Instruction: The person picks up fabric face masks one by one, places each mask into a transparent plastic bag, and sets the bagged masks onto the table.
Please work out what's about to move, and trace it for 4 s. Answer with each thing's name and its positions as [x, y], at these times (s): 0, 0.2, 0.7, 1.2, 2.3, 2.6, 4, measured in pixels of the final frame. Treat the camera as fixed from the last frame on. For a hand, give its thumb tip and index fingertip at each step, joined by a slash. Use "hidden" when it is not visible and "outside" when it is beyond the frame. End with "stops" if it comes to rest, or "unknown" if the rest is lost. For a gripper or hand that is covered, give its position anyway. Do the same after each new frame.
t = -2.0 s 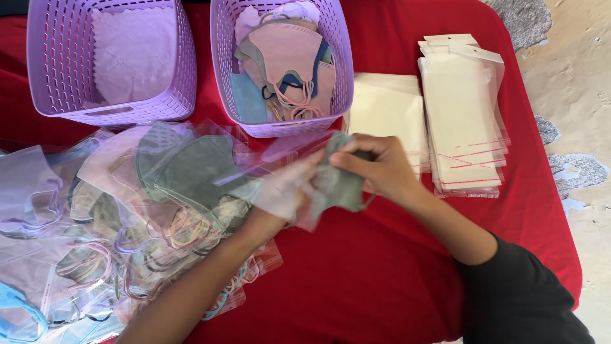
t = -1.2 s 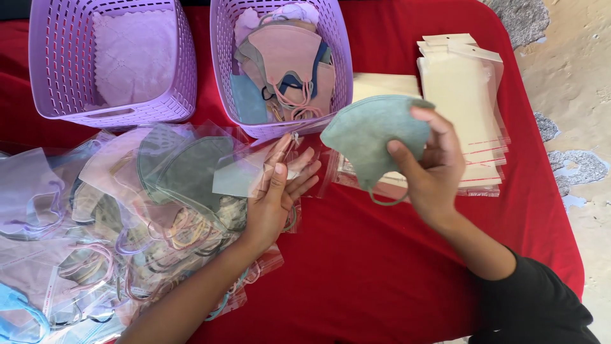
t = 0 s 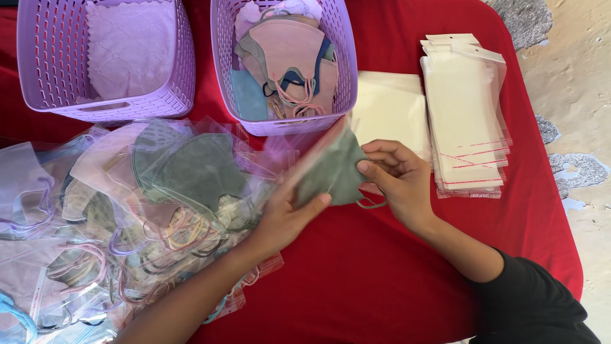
green fabric face mask: [334, 172] [335, 176] [380, 169] [353, 159] [336, 175] [337, 178] [335, 181]
clear plastic bag: [301, 164] [296, 170] [335, 169] [310, 166] [327, 177] [329, 177] [355, 184]
left hand: [331, 200]/[322, 155] [325, 190]/[327, 148] [326, 218]/[335, 169] [310, 180]/[314, 156] [314, 184]/[308, 148] [316, 183]/[308, 156] [310, 178]/[307, 170]
right hand: [360, 166]/[366, 150] [357, 165]/[359, 149] [393, 146]/[393, 139] [373, 158]/[388, 112] [359, 165]/[356, 153] [349, 177]/[352, 166] [355, 173]/[347, 171]

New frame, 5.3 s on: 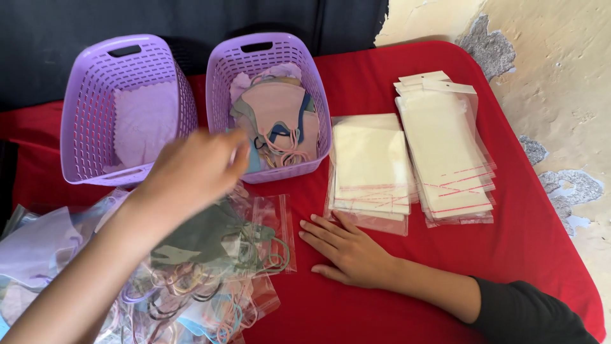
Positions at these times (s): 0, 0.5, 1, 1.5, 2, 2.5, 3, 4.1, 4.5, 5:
pink fabric face mask: [275, 107] [275, 107] [281, 102] [316, 227] [336, 263] [313, 220] [325, 211] [347, 235] [350, 239] [356, 187]
clear plastic bag: [370, 172] [370, 172] [370, 172] [370, 172] [362, 173] [312, 197] [314, 204] [315, 240] [320, 246] [321, 248]
left hand: [241, 152]/[246, 150] [275, 108]/[281, 85] [270, 74]/[271, 72] [282, 202]/[289, 194] [318, 234]/[339, 239] [303, 222]/[308, 212] [302, 221]/[302, 215] [264, 220]/[269, 188] [319, 242]/[324, 226] [317, 245]/[322, 225]
right hand: [312, 270]/[300, 234] [315, 267]/[302, 232] [315, 266]/[302, 232] [352, 206]/[341, 195] [357, 198]/[348, 191] [385, 187]/[381, 148] [352, 205]/[347, 187] [355, 212]/[351, 214] [352, 222]/[350, 221] [381, 182]/[393, 147]

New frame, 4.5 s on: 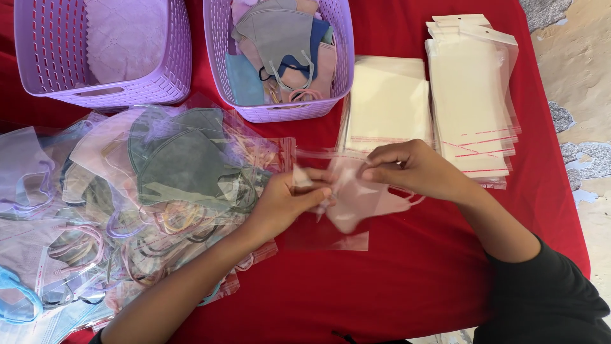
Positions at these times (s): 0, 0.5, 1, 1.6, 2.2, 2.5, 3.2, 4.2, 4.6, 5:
pink fabric face mask: [361, 194] [378, 137] [368, 181] [364, 210] [348, 177] [344, 189] [347, 166] [354, 167] [347, 175] [344, 168]
clear plastic bag: [329, 199] [332, 200] [326, 223] [302, 237] [303, 176] [305, 191] [288, 173] [315, 167] [319, 172] [325, 168]
left hand: [328, 194]/[333, 178] [328, 197]/[333, 176] [334, 205]/[345, 188] [273, 149]/[320, 161] [242, 138]/[331, 139] [261, 144]/[338, 151] [230, 134]/[312, 125] [255, 151]/[319, 140] [321, 181]/[310, 140] [310, 168]/[307, 142]
right hand: [367, 176]/[363, 176] [409, 134]/[432, 93] [382, 159]/[369, 136] [368, 181]/[363, 175] [370, 161]/[375, 153] [363, 164]/[359, 158] [375, 148]/[373, 131] [371, 147]/[371, 136] [369, 155]/[368, 146] [370, 154]/[367, 143]

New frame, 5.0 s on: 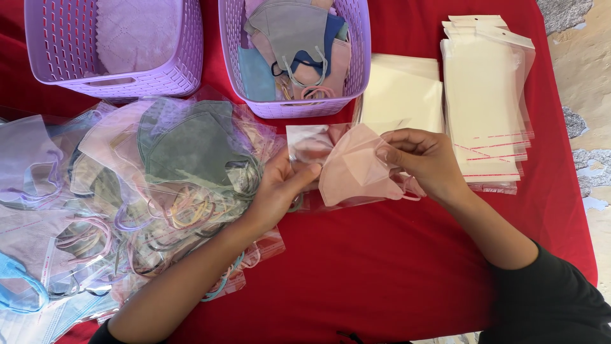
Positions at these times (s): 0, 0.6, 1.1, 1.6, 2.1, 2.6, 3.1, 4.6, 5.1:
pink fabric face mask: [355, 168] [349, 179] [351, 171] [344, 179] [328, 147] [194, 157] [148, 147] stops
clear plastic bag: [336, 167] [336, 178] [346, 166] [355, 173] [334, 156] [205, 161] [163, 149] stops
gray fabric face mask: [290, 29] [290, 29] [290, 29] [290, 29] [290, 29] [290, 29] [290, 29] [345, 128] [349, 217]
left hand: [321, 167]/[319, 140] [329, 173]/[313, 125] [331, 176]/[310, 125] [329, 177]/[327, 144] [292, 148]/[290, 144] [160, 142]/[144, 124] [113, 76]/[114, 53] [321, 106]/[306, 104] [327, 214]/[330, 181]
right hand: [381, 155]/[379, 144] [373, 173]/[369, 153] [371, 160]/[372, 149] [364, 174]/[363, 164] [425, 128]/[406, 120] [360, 180]/[349, 167] [350, 187]/[348, 154] [348, 193]/[345, 177] [382, 155]/[375, 131]

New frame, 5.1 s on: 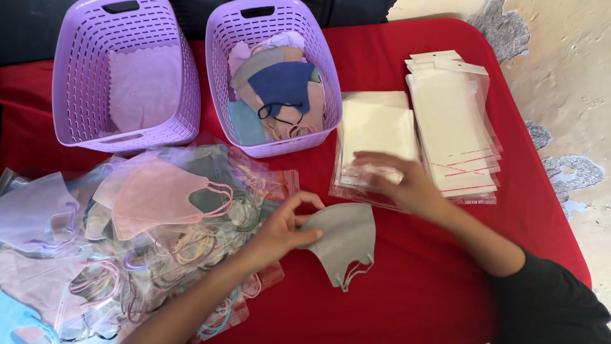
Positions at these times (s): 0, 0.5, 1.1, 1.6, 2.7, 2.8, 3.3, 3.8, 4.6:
gray fabric face mask: [342, 237] [337, 238] [326, 202] [335, 186] [347, 178] [339, 185] [345, 184] [331, 195] [330, 199]
clear plastic bag: [376, 148] [372, 155] [294, 185] [299, 183] [276, 172] [278, 169] [270, 174] [288, 179] [299, 192]
left hand: [321, 236]/[321, 206] [313, 206]/[335, 214] [314, 213]/[315, 194] [290, 189]/[301, 189] [273, 183]/[292, 170] [273, 181]/[289, 165] [282, 190]/[297, 169] [294, 199]/[304, 179] [323, 236]/[333, 216]
right hand: [365, 177]/[356, 157] [369, 181]/[361, 172] [347, 204]/[341, 176] [362, 185]/[367, 155] [378, 182]/[379, 160] [370, 189]/[371, 167] [374, 186]/[372, 168] [358, 195]/[351, 180] [362, 190]/[359, 184]

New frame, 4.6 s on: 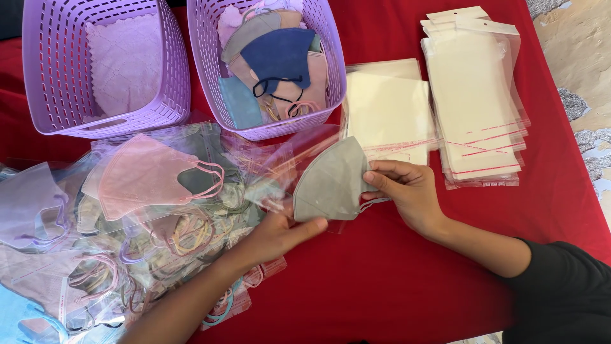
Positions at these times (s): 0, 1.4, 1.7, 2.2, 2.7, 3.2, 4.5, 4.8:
gray fabric face mask: [331, 183] [334, 204] [335, 204] [334, 207] [335, 207] [331, 210] [190, 197] [190, 197]
clear plastic bag: [298, 177] [332, 200] [337, 200] [339, 203] [341, 206] [339, 208] [210, 197] [210, 197]
left hand: [323, 225]/[334, 202] [317, 208]/[322, 179] [321, 212]/[316, 172] [324, 218]/[329, 201] [319, 212]/[310, 185] [311, 203]/[306, 190] [170, 97]/[167, 100] [266, 62]/[264, 43]
right hand: [366, 173]/[363, 166] [353, 200]/[347, 187] [351, 195]/[348, 189] [354, 204]/[350, 189] [355, 199]/[351, 193] [360, 214]/[352, 192] [346, 208]/[334, 193] [345, 208]/[332, 192]

